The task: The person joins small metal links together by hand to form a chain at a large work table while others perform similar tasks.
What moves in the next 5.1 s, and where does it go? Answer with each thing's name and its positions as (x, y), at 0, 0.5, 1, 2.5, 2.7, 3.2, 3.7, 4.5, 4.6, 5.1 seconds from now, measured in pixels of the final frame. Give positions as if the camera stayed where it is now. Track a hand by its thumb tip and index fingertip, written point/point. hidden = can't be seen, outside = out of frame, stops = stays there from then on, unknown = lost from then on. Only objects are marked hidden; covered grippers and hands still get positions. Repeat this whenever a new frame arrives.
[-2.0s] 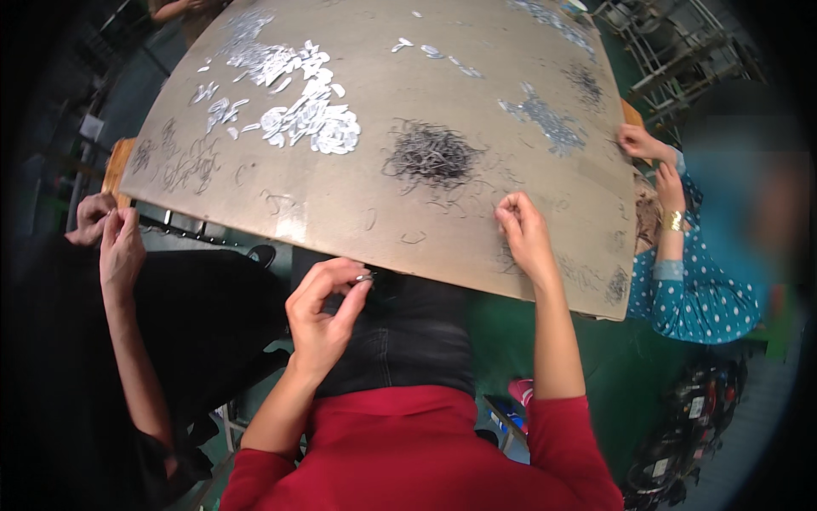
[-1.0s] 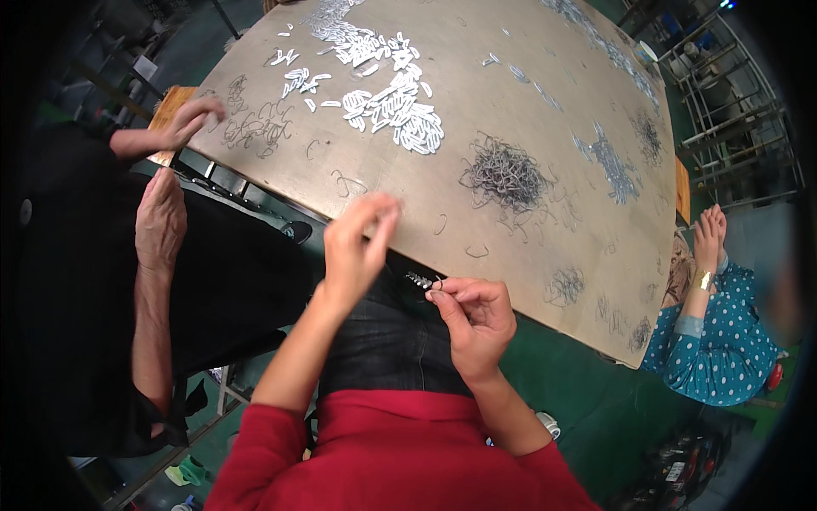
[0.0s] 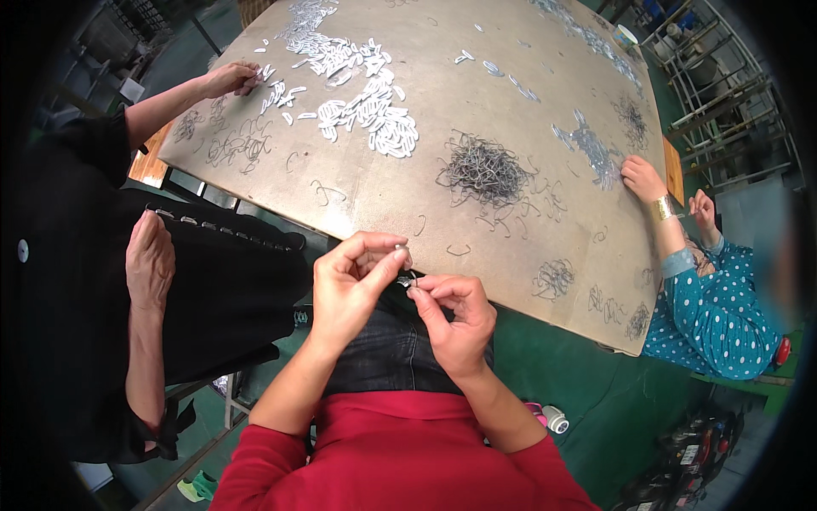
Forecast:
flat silver link: (401, 249) (405, 275) (387, 273) hidden hidden hidden hidden hidden hidden hidden
curved wire hook: hidden hidden (594, 232) (422, 285) (420, 286) (416, 293) (420, 285) hidden hidden hidden
flat silver link: hidden hidden hidden hidden hidden (381, 188) (411, 269) (416, 281) (398, 282) hidden
left hand: (401, 255)/(401, 239) (398, 282)/(398, 271) (379, 281)/(381, 271) (384, 152)/(375, 139) (381, 154)/(372, 140) (372, 196)/(373, 184) (414, 275)/(412, 271) (415, 290)/(413, 281) (400, 291)/(395, 284) (452, 245)/(440, 237)
right hand: (415, 292)/(433, 290) (417, 292)/(432, 285) (599, 229)/(602, 236) (424, 298)/(441, 298) (422, 300)/(439, 302) (418, 304)/(434, 306) (421, 300)/(438, 301) (449, 266)/(475, 248) (466, 203)/(495, 178) (498, 137)/(499, 113)

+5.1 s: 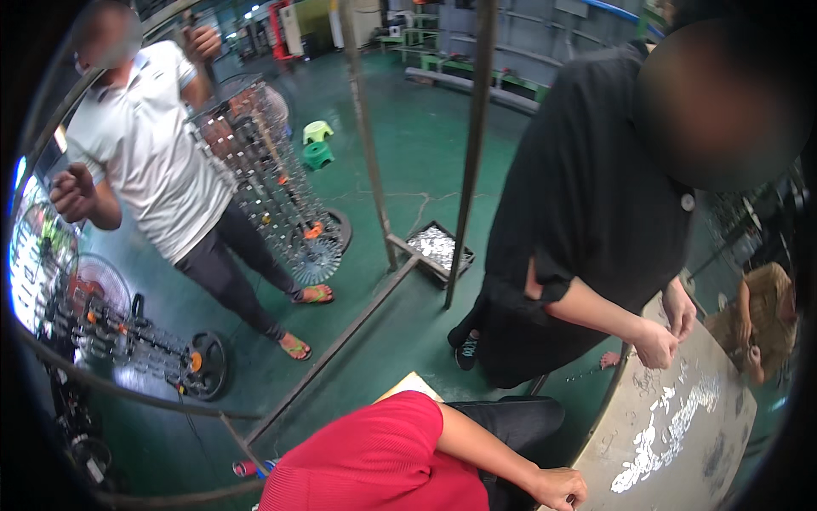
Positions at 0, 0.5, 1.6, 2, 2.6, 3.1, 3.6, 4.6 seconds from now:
curved wire hook: hidden hidden hidden hidden (580, 508) (576, 500) (567, 497) (565, 491)
left hand: outside/(571, 506) (563, 500)/(566, 494) (558, 483)/(567, 483) (553, 485)/(561, 485) (567, 486)/(573, 488) (566, 488)/(575, 489) (622, 457)/(626, 453) (576, 485)/(579, 484)
right hand: outside outside outside (606, 509)/outside outside (570, 504)/outside (559, 500)/(557, 510) (559, 491)/(557, 502)

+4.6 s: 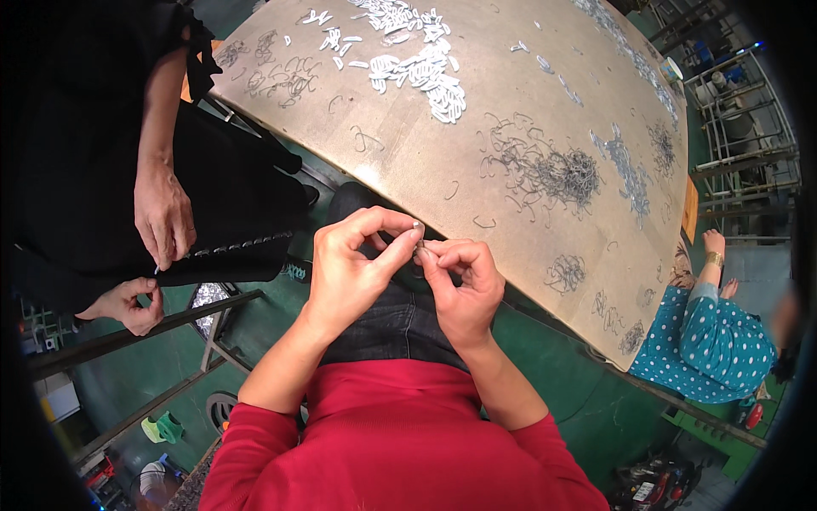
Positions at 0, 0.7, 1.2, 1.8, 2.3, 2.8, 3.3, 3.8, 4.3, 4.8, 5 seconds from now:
chain of metal links and hooks: (419, 255) (420, 240) (425, 229) (417, 232) (424, 231) (426, 222) (428, 221) (402, 215) hidden hidden hidden
flat silver link: hidden hidden hidden hidden hidden (433, 194) (428, 200) (396, 199) hidden hidden hidden
left hand: (411, 234)/(411, 226) (413, 246)/(414, 233) (412, 232)/(412, 217) (422, 155)/(421, 145) (430, 126)/(432, 120) (430, 199)/(429, 192) (425, 205)/(423, 198) (394, 211)/(390, 200) (418, 213)/(413, 200) (427, 214)/(423, 206) (427, 216)/(422, 207)
right hand: (421, 255)/(440, 258) (496, 120)/(502, 120) (458, 227)/(472, 209) (442, 248)/(462, 248) (437, 239)/(449, 242) (434, 232)/(447, 233) (424, 234)/(440, 235) (405, 234)/(418, 234) (421, 226)/(430, 223) (434, 225)/(435, 218) (434, 226)/(434, 220)

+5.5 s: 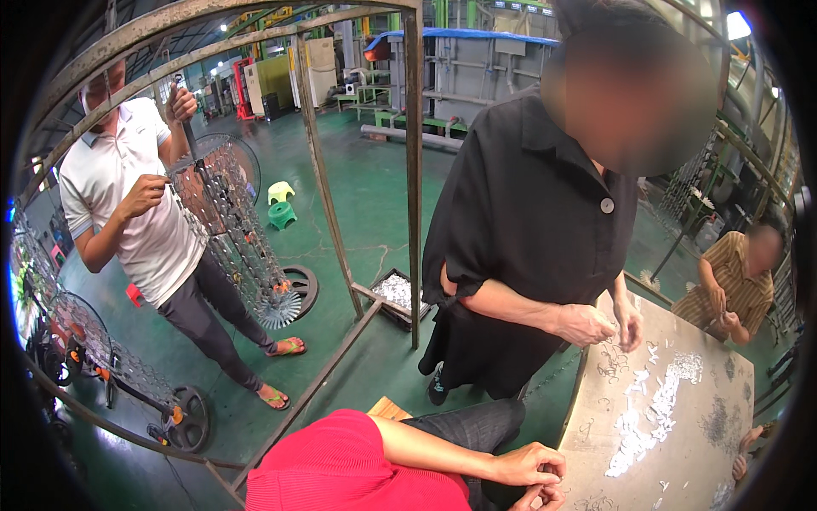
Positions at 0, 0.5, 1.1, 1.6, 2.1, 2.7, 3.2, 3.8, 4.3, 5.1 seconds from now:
chain of metal links and hooks: hidden (535, 475) (536, 483) (535, 486) (532, 485) (537, 483) (549, 484) (550, 484) (544, 481) (537, 480)
left hand: (556, 480)/(559, 477) (536, 476)/(542, 472) (533, 477)/(538, 475) (531, 486)/(539, 483) (529, 484)/(536, 481) (534, 483)/(540, 479) (547, 479)/(553, 478) (596, 460)/(601, 459) (603, 457)/(607, 454) (544, 476)/(551, 475)
right hand: (540, 483)/(548, 484) (522, 479)/(532, 484) outside (595, 509)/(598, 510) (588, 510)/outside outside (551, 498)/(554, 501) (541, 495)/(544, 503) (537, 487)/(538, 494) (535, 481)/(538, 488)

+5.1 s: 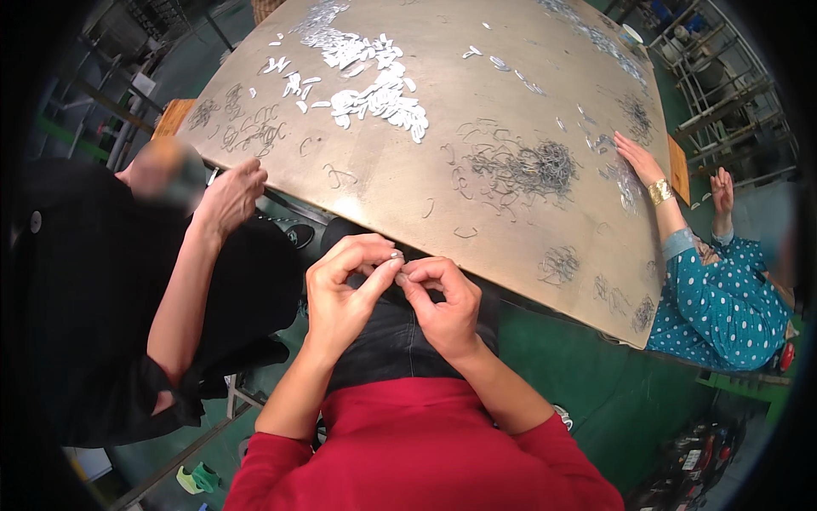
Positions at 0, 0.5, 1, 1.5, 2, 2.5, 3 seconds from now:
chain of metal links and hooks: (400, 273) (393, 259) (393, 250) (407, 245) (508, 267) hidden hidden
curved wire hook: hidden hidden (462, 195) (414, 233) hidden hidden hidden
left hand: (393, 266)/(392, 255) (390, 266)/(388, 255) (391, 255)/(388, 247) (398, 253)/(399, 242) (390, 161)/(402, 152) (525, 206)/(531, 197) (510, 291)/(560, 282)
right hand: (402, 275)/(414, 273) (459, 199)/(467, 197) (457, 205)/(465, 199) (419, 254)/(441, 243) (526, 289)/(567, 274) unknown

